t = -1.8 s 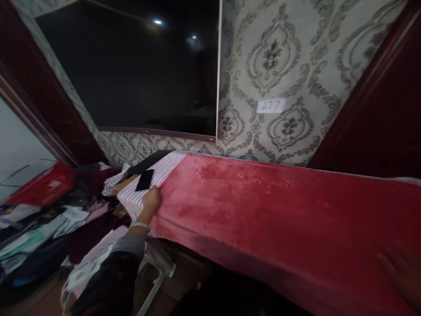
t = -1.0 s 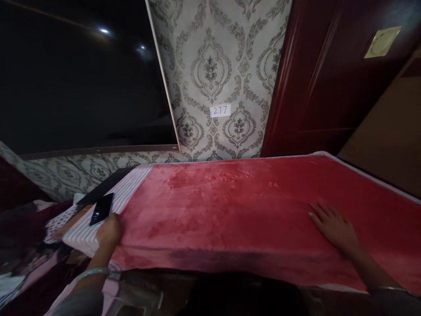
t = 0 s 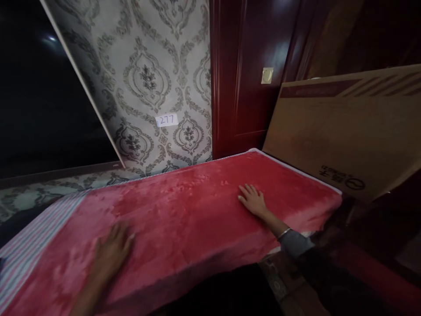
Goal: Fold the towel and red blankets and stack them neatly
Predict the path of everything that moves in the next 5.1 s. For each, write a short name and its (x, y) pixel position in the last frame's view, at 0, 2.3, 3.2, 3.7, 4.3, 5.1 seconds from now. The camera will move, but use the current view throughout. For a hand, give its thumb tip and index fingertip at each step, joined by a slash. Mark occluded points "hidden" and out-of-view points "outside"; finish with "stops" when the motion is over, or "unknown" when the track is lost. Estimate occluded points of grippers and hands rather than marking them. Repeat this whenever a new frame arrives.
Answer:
red plush blanket: (197, 213) (197, 213) (197, 213) (197, 213) (197, 213) (205, 223)
left hand: (137, 234)/(136, 223) (168, 231)/(168, 219) (177, 234)/(177, 217) (173, 237)/(170, 222) (69, 277)/(66, 264) (33, 286)/(29, 292)
right hand: (240, 196)/(239, 188) (278, 177)/(280, 172) (206, 217)/(203, 205) (186, 233)/(183, 220) (189, 235)/(185, 222) (192, 230)/(190, 220)

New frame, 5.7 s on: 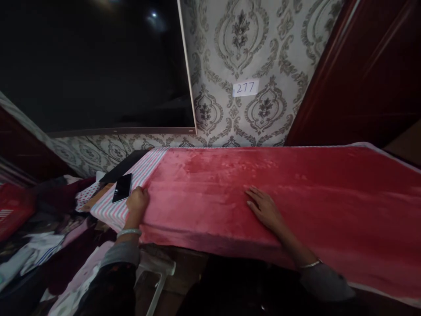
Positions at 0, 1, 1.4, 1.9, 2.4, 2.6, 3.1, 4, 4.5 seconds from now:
red plush blanket: (270, 200) (262, 200) (262, 200) (262, 200) (262, 200) (262, 200) (264, 202) (277, 210) (279, 207)
left hand: (146, 190)/(143, 192) (147, 186)/(146, 181) (153, 190)/(153, 188) (153, 191)/(154, 188) (149, 190)/(148, 190) (149, 193)/(151, 190) (147, 188)/(145, 187) (113, 167)/(113, 166) (112, 156)/(112, 153)

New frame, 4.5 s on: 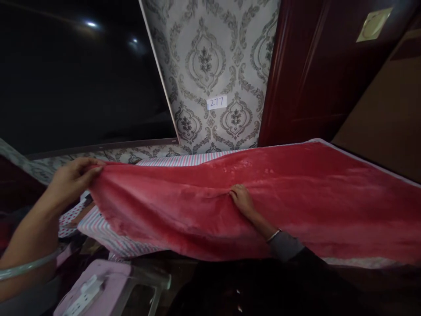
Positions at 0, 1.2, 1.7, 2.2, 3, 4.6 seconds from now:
red plush blanket: (253, 200) (260, 163) (240, 194) (236, 193) (232, 181) (257, 186)
left hand: (101, 169)/(101, 167) (56, 106)/(56, 115) (150, 157)/(147, 154) (154, 164)/(153, 162) (138, 202)/(138, 207) unknown

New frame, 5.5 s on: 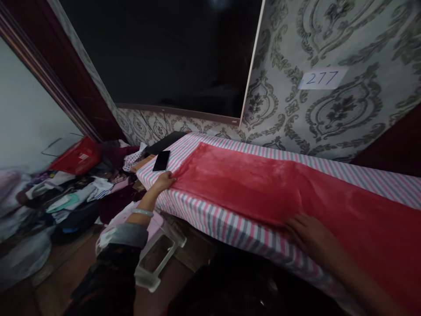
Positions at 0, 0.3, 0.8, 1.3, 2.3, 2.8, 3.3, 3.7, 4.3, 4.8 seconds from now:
red plush blanket: (312, 202) (311, 198) (300, 199) (244, 195) (227, 190) (280, 193) (270, 192) (276, 193) (320, 211) (368, 207)
left hand: (175, 179)/(172, 179) (177, 179)/(174, 178) (178, 177)/(173, 180) (173, 181)/(172, 182) (167, 177)/(165, 173) (168, 169)/(163, 170) (215, 165)/(215, 161) (271, 172)/(271, 168) (333, 177)/(330, 179) (325, 139)/(322, 143)
right hand: (287, 226)/(283, 228) (286, 228)/(274, 224) (270, 195)/(265, 195) (228, 153)/(227, 146) (216, 149)/(215, 145) (266, 172)/(259, 164) outside outside outside unknown

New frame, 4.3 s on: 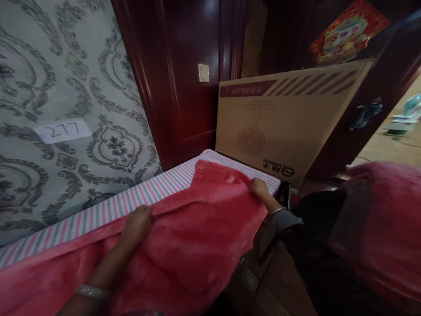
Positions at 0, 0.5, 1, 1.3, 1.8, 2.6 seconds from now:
red plush blanket: (161, 250) (144, 255) outside outside outside outside
left hand: (148, 216)/(151, 215) (91, 211)/(98, 211) unknown
right hand: (249, 184)/(248, 184) (239, 136)/(241, 143) (124, 234)/(119, 237) (130, 292)/(115, 290) (207, 235)/(200, 224) (222, 222)/(216, 217)

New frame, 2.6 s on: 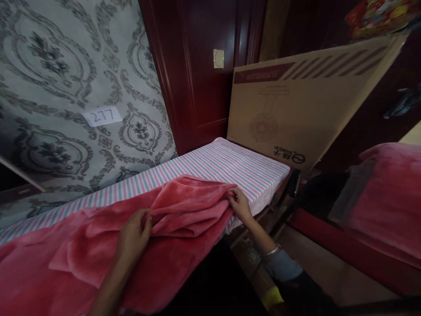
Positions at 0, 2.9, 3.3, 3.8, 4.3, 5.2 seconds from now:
red plush blanket: (125, 250) (156, 213) (153, 218) (153, 221) (162, 219) (212, 192)
left hand: (150, 217)/(153, 215) (129, 261)/(143, 242) (130, 271)/(143, 258) (129, 271)/(139, 261) (164, 201)/(165, 199) (244, 161)/(240, 162)

